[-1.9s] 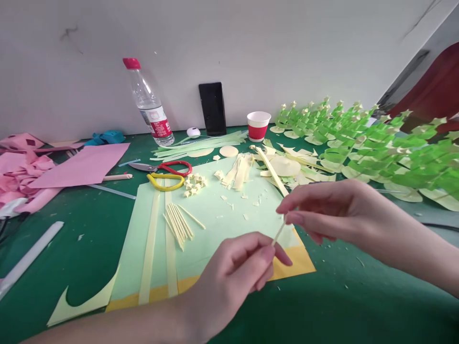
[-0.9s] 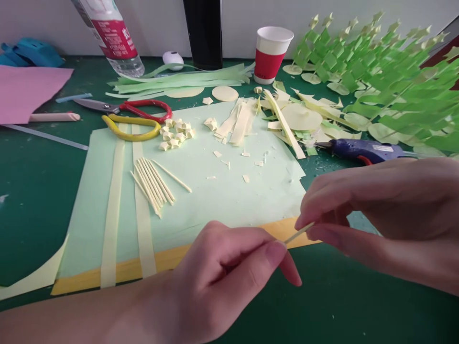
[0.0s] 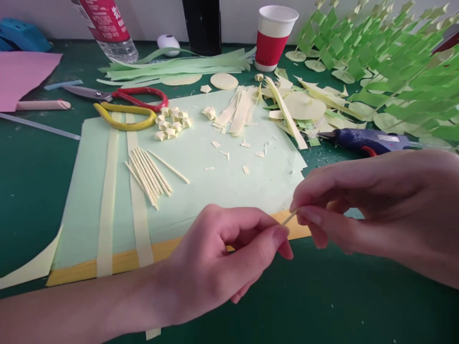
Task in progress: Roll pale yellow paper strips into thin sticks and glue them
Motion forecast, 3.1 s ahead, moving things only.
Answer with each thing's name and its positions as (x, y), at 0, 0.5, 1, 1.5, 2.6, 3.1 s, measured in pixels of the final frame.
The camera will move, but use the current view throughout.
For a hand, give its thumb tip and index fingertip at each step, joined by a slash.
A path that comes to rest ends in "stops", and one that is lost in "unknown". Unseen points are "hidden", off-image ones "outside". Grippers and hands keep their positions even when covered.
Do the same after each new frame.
thin pale yellow paper stick: (281, 226) (281, 229) (283, 225) (281, 225) (272, 216) (262, 213)
blue hot glue gun: (369, 142) (369, 142) (369, 142) (369, 142) hidden (453, 122)
left hand: (285, 226)/(288, 271) (285, 232)/(289, 275) (286, 227)/(287, 273) (281, 230)/(282, 272) (281, 209)/(288, 246) (263, 194)/(275, 241)
right hand: (300, 216)/(304, 244) (302, 221)/(308, 252) (295, 215)/(300, 240) (297, 217)/(307, 250) unknown

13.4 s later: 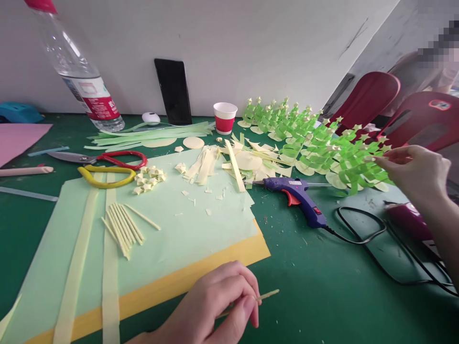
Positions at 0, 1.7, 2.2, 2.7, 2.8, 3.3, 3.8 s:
thin pale yellow paper stick: (251, 302) hidden hidden (247, 297) (243, 285) (231, 274) (231, 259)
green paper tree with star: (367, 172) hidden (386, 178) stops

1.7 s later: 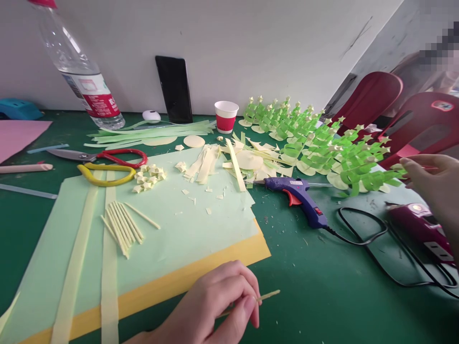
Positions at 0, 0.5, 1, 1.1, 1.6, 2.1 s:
thin pale yellow paper stick: hidden hidden (248, 297) (244, 285) (232, 274) (231, 259)

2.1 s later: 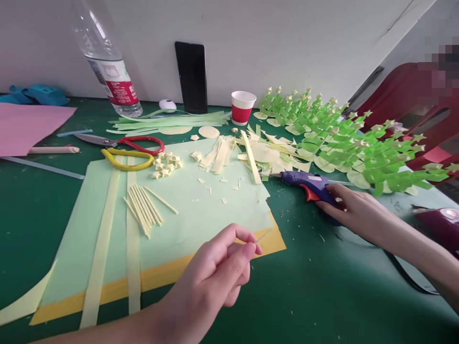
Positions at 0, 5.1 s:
thin pale yellow paper stick: (252, 245) (227, 249)
blue hot glue gun: (316, 189) (307, 202)
left hand: (256, 236)/(256, 263) (231, 244)/(230, 270)
right hand: (313, 198)/(324, 202) (294, 226)/(323, 213)

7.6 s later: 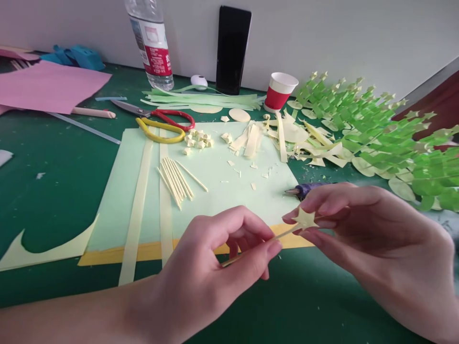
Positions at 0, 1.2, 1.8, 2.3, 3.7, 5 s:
thin pale yellow paper stick: (264, 246) (269, 245) (267, 245) (266, 245) (309, 324) (162, 158)
small pale yellow paper star: (306, 220) (301, 224) (299, 224) (294, 223) (274, 276) (133, 155)
left hand: (285, 240)/(275, 265) (276, 253)/(282, 265) (284, 245)/(281, 265) (285, 254)/(282, 263) (278, 302)/(280, 284) (130, 152)/(130, 147)
right hand: (295, 232)/(314, 224) (301, 235)/(335, 246) (296, 236)/(330, 248) (294, 234)/(327, 244) (280, 293)/(268, 233) (270, 213)/(261, 205)

